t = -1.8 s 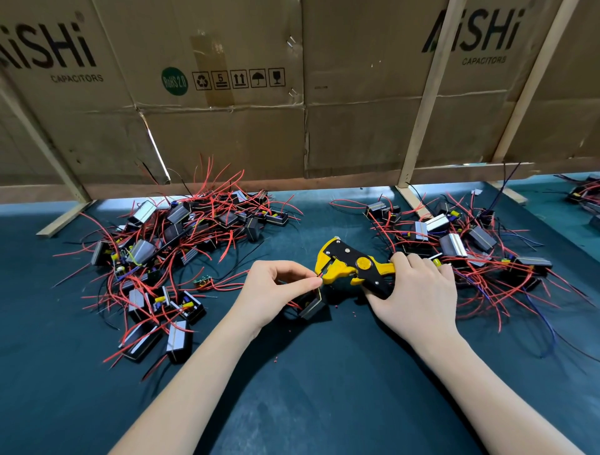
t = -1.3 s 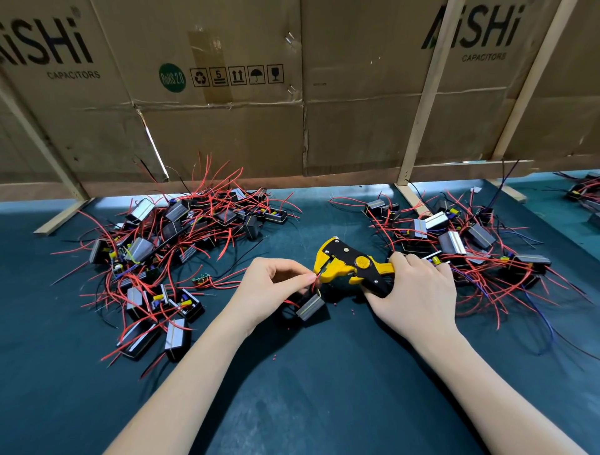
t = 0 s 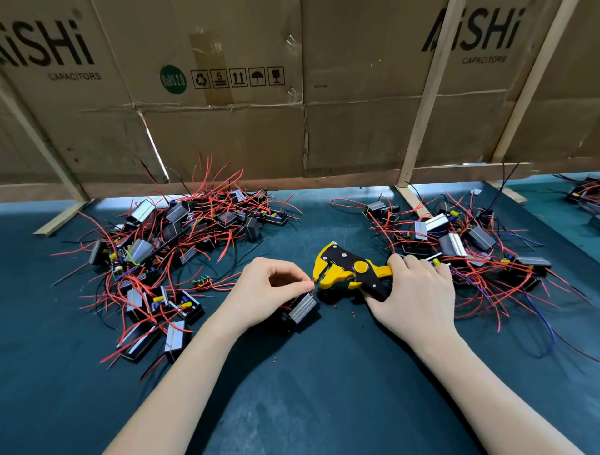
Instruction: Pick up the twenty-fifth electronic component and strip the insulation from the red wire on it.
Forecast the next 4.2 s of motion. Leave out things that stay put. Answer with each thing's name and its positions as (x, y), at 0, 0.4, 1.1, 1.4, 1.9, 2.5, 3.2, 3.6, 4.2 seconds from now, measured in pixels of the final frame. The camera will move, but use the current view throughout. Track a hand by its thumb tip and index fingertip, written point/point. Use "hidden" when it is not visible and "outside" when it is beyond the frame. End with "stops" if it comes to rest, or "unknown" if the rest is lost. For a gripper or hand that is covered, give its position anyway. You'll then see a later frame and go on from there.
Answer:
left hand: (313, 286)/(312, 290) (315, 283)/(315, 288) (317, 283)/(315, 291) (317, 285)/(314, 293) (315, 289)/(313, 297) (313, 290)/(309, 299) stops

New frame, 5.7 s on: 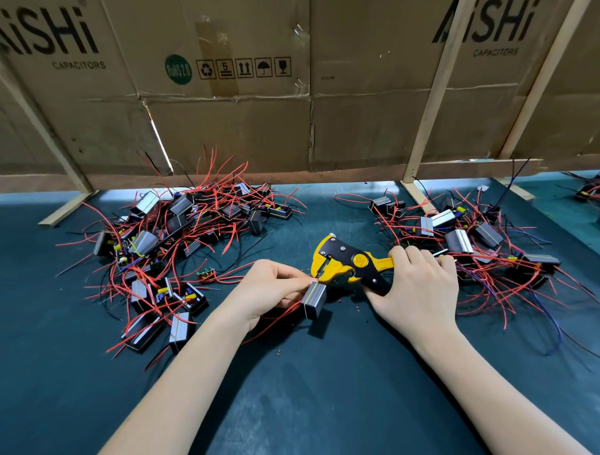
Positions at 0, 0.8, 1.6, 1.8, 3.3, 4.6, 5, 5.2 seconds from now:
right hand: (368, 284)/(399, 271) (369, 286)/(399, 277) (369, 289)/(398, 287) (372, 292)/(400, 292) (369, 285)/(400, 267) (372, 283)/(399, 274) (372, 285)/(398, 276) (371, 290)/(398, 283)

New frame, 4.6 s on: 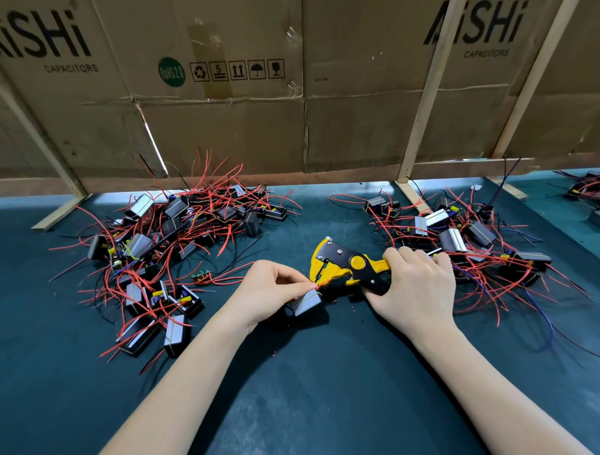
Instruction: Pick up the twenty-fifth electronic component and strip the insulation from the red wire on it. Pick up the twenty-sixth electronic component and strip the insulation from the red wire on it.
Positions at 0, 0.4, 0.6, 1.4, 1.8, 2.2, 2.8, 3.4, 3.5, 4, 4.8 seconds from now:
yellow and black wire stripper: (352, 265) (351, 266) (351, 267) (357, 263) (353, 264) (368, 247) (418, 228) (396, 233) stops
grey metal-cased component with red wires: (306, 302) (305, 304) (305, 304) (287, 300) (386, 202) (438, 221) stops
left hand: (315, 289)/(315, 294) (312, 291)/(312, 297) (312, 290)/(312, 295) (300, 281)/(302, 284) (371, 187)/(373, 179) (283, 198)/(289, 177) (201, 236)/(209, 231) (219, 247)/(227, 247) (193, 238)/(203, 236) (199, 288)/(193, 279) (217, 275)/(227, 268)
right hand: (367, 282)/(393, 273) (367, 285)/(392, 276) (367, 290)/(393, 282) (366, 283)/(395, 266) (355, 283)/(385, 267) (358, 266)/(388, 258) (391, 240)/(384, 239) (371, 256)/(365, 258) (370, 256)/(366, 258) (373, 256)/(369, 265) (370, 259)/(371, 267)

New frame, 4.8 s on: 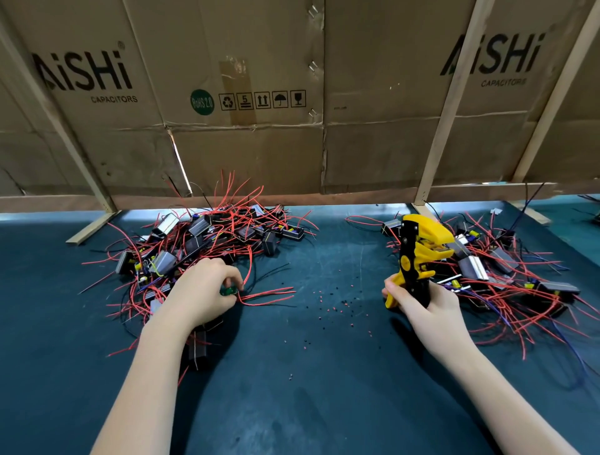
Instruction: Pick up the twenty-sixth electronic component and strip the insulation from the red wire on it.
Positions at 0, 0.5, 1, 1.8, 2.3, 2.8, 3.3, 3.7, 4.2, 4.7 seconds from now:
yellow and black wire stripper: (413, 260) (415, 260) (415, 259) (409, 261) (389, 269) (397, 265) (379, 275) (381, 275) (379, 278) (378, 280)
small green circuit board with red wires: (228, 291) (208, 243) (267, 268) (252, 293) (307, 345) (293, 345) stops
left hand: (236, 293)/(246, 287) (227, 243)/(233, 238) (266, 258)/(273, 257) (272, 266)/(274, 272) (330, 290)/(324, 308) (340, 292)/(342, 313) (335, 292)/(343, 314) (339, 293)/(348, 315) (342, 297)/(349, 319) (341, 300)/(346, 321)
right hand: (388, 283)/(389, 291) (389, 283)/(389, 288) (389, 283)/(390, 289) (374, 293)/(384, 292) (382, 293)/(407, 289) (395, 290)/(426, 284) (387, 302)/(415, 280) (391, 295)/(422, 289) (390, 291)/(421, 293) (387, 296)/(418, 297)

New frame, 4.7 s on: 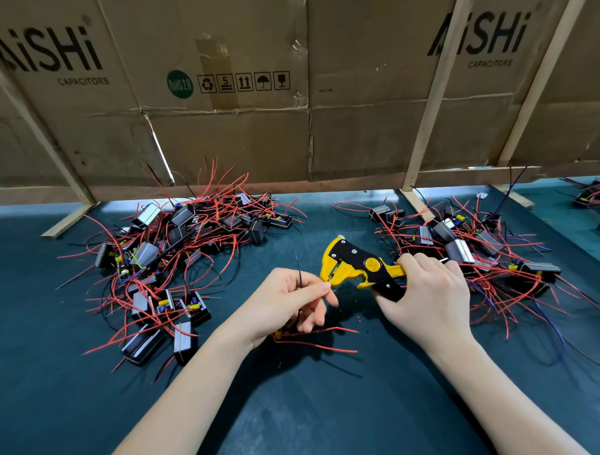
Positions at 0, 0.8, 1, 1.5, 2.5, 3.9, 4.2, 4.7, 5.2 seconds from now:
left hand: (328, 286)/(334, 307) (331, 287)/(330, 313) (332, 294)/(329, 319) (309, 288)/(308, 303) (319, 271)/(314, 287) (309, 275)/(324, 286) (312, 301)/(317, 295) (310, 289)/(314, 300) (318, 284)/(321, 298)
right hand: (375, 281)/(405, 281) (366, 300)/(404, 303) (367, 288)/(407, 299) (368, 282)/(404, 292) (368, 281)/(406, 294) (371, 281)/(408, 293) (371, 285)/(400, 282) (374, 292)/(403, 282) (373, 293)/(403, 280)

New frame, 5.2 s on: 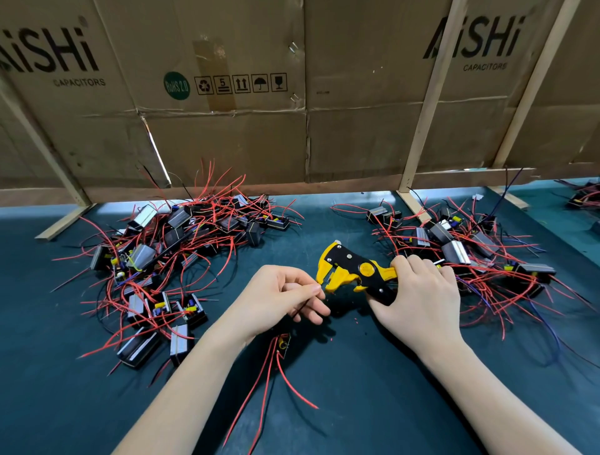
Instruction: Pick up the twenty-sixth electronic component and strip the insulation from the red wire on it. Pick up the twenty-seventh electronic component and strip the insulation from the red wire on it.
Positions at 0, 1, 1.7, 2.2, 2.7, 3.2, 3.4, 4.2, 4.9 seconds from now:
yellow and black wire stripper: (360, 271) (361, 269) (368, 269) (362, 275) (360, 278) (362, 279) (365, 270) (411, 240) (402, 242)
small green circuit board with red wires: (282, 344) (289, 340) (288, 341) (281, 334) (274, 316) (458, 224) (446, 239) stops
component with yellow-tipped black wire: hidden hidden hidden hidden hidden hidden hidden (178, 234) (215, 193)
left hand: (315, 286)/(319, 300) (323, 282)/(329, 295) (315, 284)/(320, 292) (303, 272)/(306, 286) (298, 249)/(298, 266) (455, 211)/(434, 126) (305, 219)/(313, 205) (179, 242)/(185, 233) (204, 202)/(211, 192)
right hand: (370, 295)/(399, 281) (369, 292)/(398, 290) (370, 288)/(399, 277) (369, 298)/(394, 282) (365, 298)/(392, 283) (361, 295)/(389, 283) (363, 288)/(392, 285) (392, 257)/(386, 250) (379, 265)/(381, 264)

